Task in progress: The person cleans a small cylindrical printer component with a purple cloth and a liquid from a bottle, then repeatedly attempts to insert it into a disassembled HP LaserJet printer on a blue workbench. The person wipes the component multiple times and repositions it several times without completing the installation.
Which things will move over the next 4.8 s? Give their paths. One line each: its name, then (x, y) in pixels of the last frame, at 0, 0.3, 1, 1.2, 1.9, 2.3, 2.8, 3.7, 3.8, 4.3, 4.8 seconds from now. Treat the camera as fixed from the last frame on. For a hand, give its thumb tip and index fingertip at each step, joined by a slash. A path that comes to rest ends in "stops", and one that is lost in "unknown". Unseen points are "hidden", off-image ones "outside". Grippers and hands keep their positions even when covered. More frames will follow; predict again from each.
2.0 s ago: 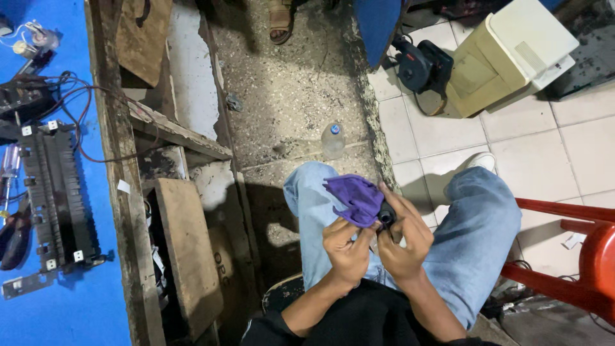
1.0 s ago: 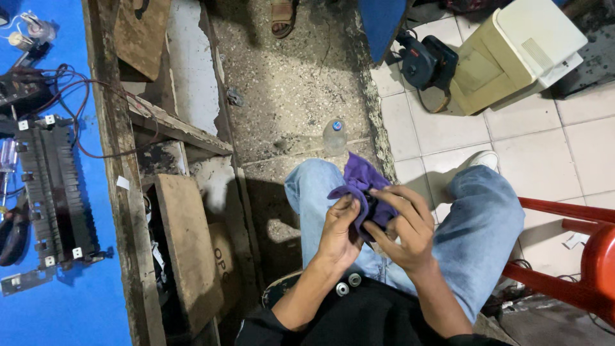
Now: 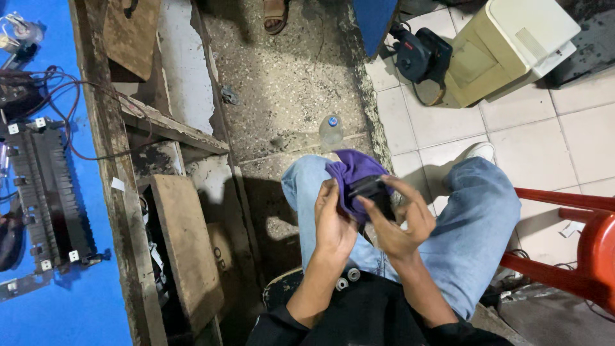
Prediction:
purple cloth: (354, 177) (354, 181) (363, 204) (352, 191) (349, 199) (351, 193) (349, 196) (322, 204) (322, 205) (331, 211) (336, 210)
black rubber pickup roller: (372, 192) (383, 193) (379, 205) (375, 206) (382, 201) (382, 199) (361, 207) (344, 200) (344, 205) (361, 220) (366, 217)
thin roller shaft with white tip: (405, 225) (434, 219) (425, 227) (425, 229) (413, 225) (435, 219) (384, 228) (427, 213) (413, 213) (376, 223) (378, 215)
left hand: (336, 184)/(341, 181) (342, 190)/(352, 179) (366, 200)/(374, 197) (362, 197)/(368, 191) (368, 210)/(369, 206) (356, 201)/(366, 194) (358, 199)/(370, 196) (333, 211)/(345, 208) (332, 210)/(347, 209) (349, 230)/(348, 231) (353, 226)/(351, 221)
right hand: (362, 198)/(391, 206) (377, 205)/(406, 194) (371, 216)/(416, 228) (371, 217)/(417, 227) (374, 208)/(404, 221) (383, 213)/(425, 219) (346, 225)/(371, 223) (401, 217)/(419, 206) (400, 219)/(412, 201) (380, 232)/(386, 219) (383, 219)/(394, 208)

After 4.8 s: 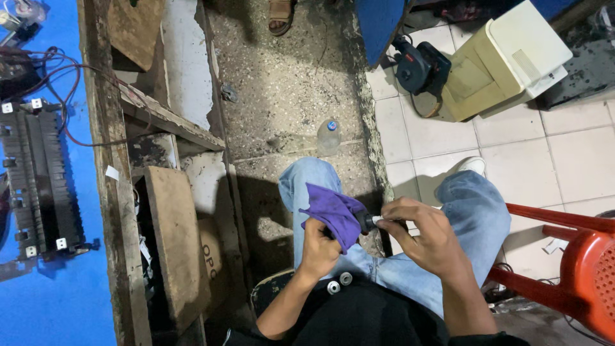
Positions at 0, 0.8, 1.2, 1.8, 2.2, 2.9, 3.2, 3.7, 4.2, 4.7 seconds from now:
purple cloth: (333, 213) (334, 215) (336, 223) (333, 224) (336, 216) (341, 227) (338, 224) (307, 214) (307, 258) (348, 237)
black rubber pickup roller: (363, 222) (364, 220) (366, 222) (358, 224) (365, 227) (360, 233) (357, 236) (383, 233) (367, 246) (367, 254)
thin roller shaft with white tip: (377, 221) (377, 221) (375, 223) (369, 226) (379, 234) (370, 238) (366, 240) (381, 233) (366, 247) (366, 254)
left hand: (350, 230)/(348, 226) (355, 235)/(354, 224) (354, 235)/(356, 222) (343, 221)/(347, 232) (350, 232)/(353, 227) (354, 233)/(358, 226) (339, 222)/(349, 226) (314, 224)/(310, 216) (336, 273)/(333, 258) (333, 302)/(340, 288)
right hand: (382, 225)/(393, 214) (388, 219)/(387, 217) (384, 220)/(387, 218) (369, 231)/(371, 219) (377, 238)/(376, 231) (374, 245)/(374, 239) (373, 252)/(371, 243) (395, 236)/(402, 237) (379, 254)/(383, 245) (380, 258)/(383, 249)

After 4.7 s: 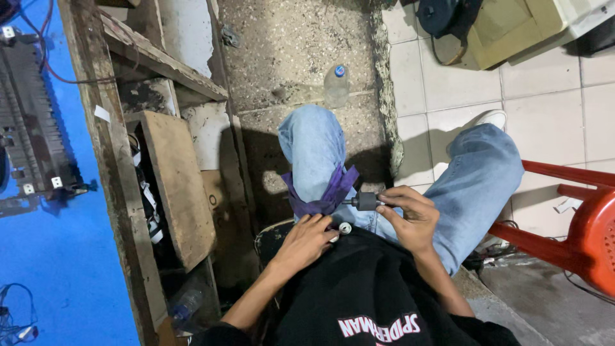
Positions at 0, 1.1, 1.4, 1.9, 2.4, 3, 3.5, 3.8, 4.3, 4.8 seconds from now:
black rubber pickup roller: (366, 201) (372, 193) (364, 200) (374, 191) (372, 188) (336, 169) (325, 165) (340, 169) (350, 172) (350, 185)
white plastic end cap: (333, 236) (322, 205) (338, 197) (361, 189) (361, 185) (325, 164) (313, 163) (328, 167) (338, 167) (336, 183)
white plastic end cap: (345, 228) (345, 228) (345, 228) (345, 228) (345, 228) (345, 228) (364, 205) (376, 172) (369, 178) (364, 186)
thin roller shaft with white tip: (365, 201) (371, 194) (364, 200) (373, 192) (372, 188) (343, 169) (332, 166) (347, 170) (354, 174) (350, 185)
left hand: (330, 247)/(337, 234) (314, 211)/(319, 193) (337, 206)/(339, 185) (358, 205)/(358, 182) (370, 199)/(366, 172) (330, 173)/(338, 154) (339, 174)/(328, 153) (354, 177)/(343, 155) (344, 172)/(350, 151) (341, 185)/(344, 177)
right hand: (379, 206)/(383, 197) (384, 202)/(389, 192) (377, 208)/(384, 201) (384, 200)/(387, 191) (381, 198)/(387, 188) (357, 210)/(364, 196) (362, 212)/(370, 208) (368, 178)/(388, 183) (362, 187)/(378, 169) (356, 201)/(363, 176)

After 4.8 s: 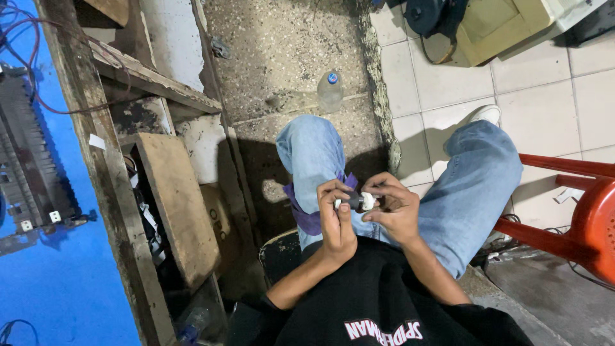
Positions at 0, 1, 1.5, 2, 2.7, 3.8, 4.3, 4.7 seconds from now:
black rubber pickup roller: (354, 202) (359, 204) (357, 192) (361, 190) (353, 189) (367, 197) (360, 194) (362, 193)
white plastic end cap: (339, 203) (346, 205) (343, 192) (348, 190) (342, 189) (354, 200) (349, 195) (350, 195)
white plastic end cap: (367, 201) (371, 205) (373, 194) (378, 190) (400, 191) (384, 195) (412, 186) (390, 191)
thin roller shaft with white tip: (354, 202) (360, 205) (358, 193) (361, 190) (357, 190) (367, 197) (364, 194) (363, 193)
left hand: (345, 204)/(346, 195) (354, 210)/(352, 203) (352, 201)/(343, 177) (352, 200)/(350, 180) (349, 201)/(345, 179) (359, 211)/(357, 192) (355, 206)/(352, 186) (356, 206)/(352, 186)
right hand: (360, 217)/(366, 191) (368, 212)/(372, 195) (369, 205)/(375, 184) (375, 205)/(378, 182) (395, 199)/(403, 182) (381, 205)/(385, 185) (406, 197)/(425, 185) (385, 201)/(401, 192)

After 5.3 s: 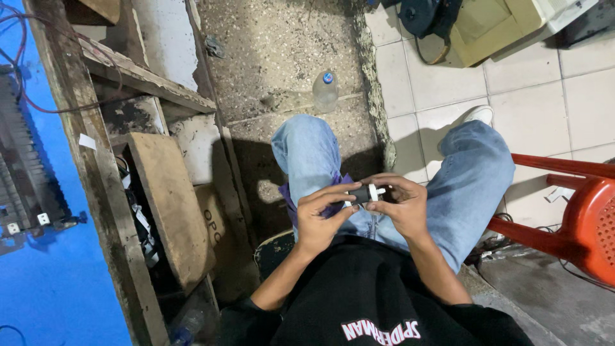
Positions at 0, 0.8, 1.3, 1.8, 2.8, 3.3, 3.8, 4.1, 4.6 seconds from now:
black rubber pickup roller: (360, 194) (360, 201) (354, 206) (311, 193) (216, 212) (61, 188) outside hidden hidden
white plastic end cap: (348, 200) (348, 204) (342, 210) (302, 202) (217, 225) (100, 256) outside hidden hidden
white plastic end cap: (373, 192) (372, 198) (366, 204) (316, 185) (214, 199) (89, 214) outside hidden hidden
thin roller shaft with white tip: (363, 194) (362, 201) (356, 206) (313, 189) (215, 208) (92, 231) outside outside hidden
left hand: (357, 209)/(355, 195) (358, 214)/(355, 187) (354, 218)/(354, 199) (321, 195)/(316, 180) (198, 199)/(214, 185) (86, 162)/(84, 154) unknown
right hand: (367, 205)/(373, 182) (378, 206)/(379, 187) (370, 210)/(370, 197) (332, 197)/(341, 174) (257, 237)/(248, 230) (77, 174)/(18, 174) outside outside unknown

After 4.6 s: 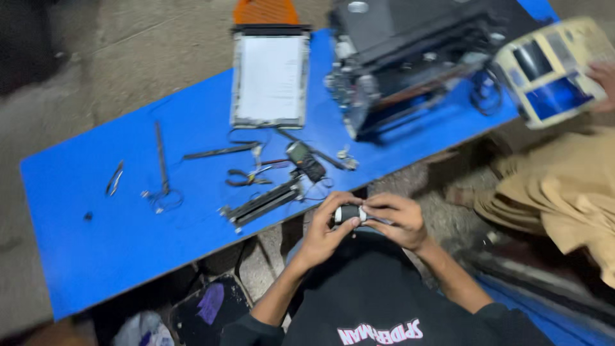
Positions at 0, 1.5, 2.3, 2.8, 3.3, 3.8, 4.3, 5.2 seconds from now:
black rubber pickup roller: (350, 213) (481, 90) (479, 96) (476, 105) (478, 107) (476, 104) (500, 101) (484, 106)
white plastic end cap: (338, 214) (470, 95) (482, 106) (481, 114) (480, 117) (478, 115) hidden hidden
white plastic end cap: (362, 212) (493, 85) (476, 86) (471, 95) (475, 98) (474, 96) (502, 96) (478, 105)
thin roller shaft with white tip: (352, 213) (484, 89) (478, 93) (474, 102) (477, 104) (475, 100) (502, 96) (481, 106)
left hand: (356, 225)/(356, 207) (477, 101)/(472, 89) (486, 107)/(473, 80) (486, 119)/(471, 93) (484, 122)/(473, 92) (474, 107)/(464, 95) (490, 106)/(489, 104) (487, 103)/(481, 93)
right hand: (365, 223)/(366, 206) (495, 94)/(505, 70) (478, 117)/(482, 80) (482, 122)/(473, 89) (482, 123)/(480, 91) (485, 116)/(491, 90) (517, 115)/(530, 91) (479, 115)/(477, 101)

